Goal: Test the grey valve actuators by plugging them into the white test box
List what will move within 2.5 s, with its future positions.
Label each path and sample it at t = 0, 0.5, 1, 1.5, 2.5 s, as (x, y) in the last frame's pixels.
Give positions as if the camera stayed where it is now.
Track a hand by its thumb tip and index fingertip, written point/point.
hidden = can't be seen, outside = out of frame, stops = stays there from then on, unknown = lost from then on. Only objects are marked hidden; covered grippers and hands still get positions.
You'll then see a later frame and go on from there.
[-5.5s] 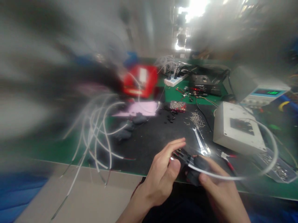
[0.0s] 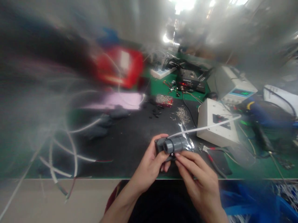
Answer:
black actuator with white cable: (161, 146) (165, 157) (163, 154) (169, 160) (172, 166)
grey plastic valve body: (175, 146) (182, 166) (179, 160) (186, 168) (189, 178)
left hand: (169, 149)/(167, 139) (180, 174)/(174, 146) (179, 168)/(173, 144) (183, 180)/(179, 149) (181, 194)/(182, 157)
right hand: (185, 165)/(180, 159) (203, 153)/(202, 151) (202, 155)/(201, 153) (198, 156)/(199, 154) (188, 164)/(188, 167)

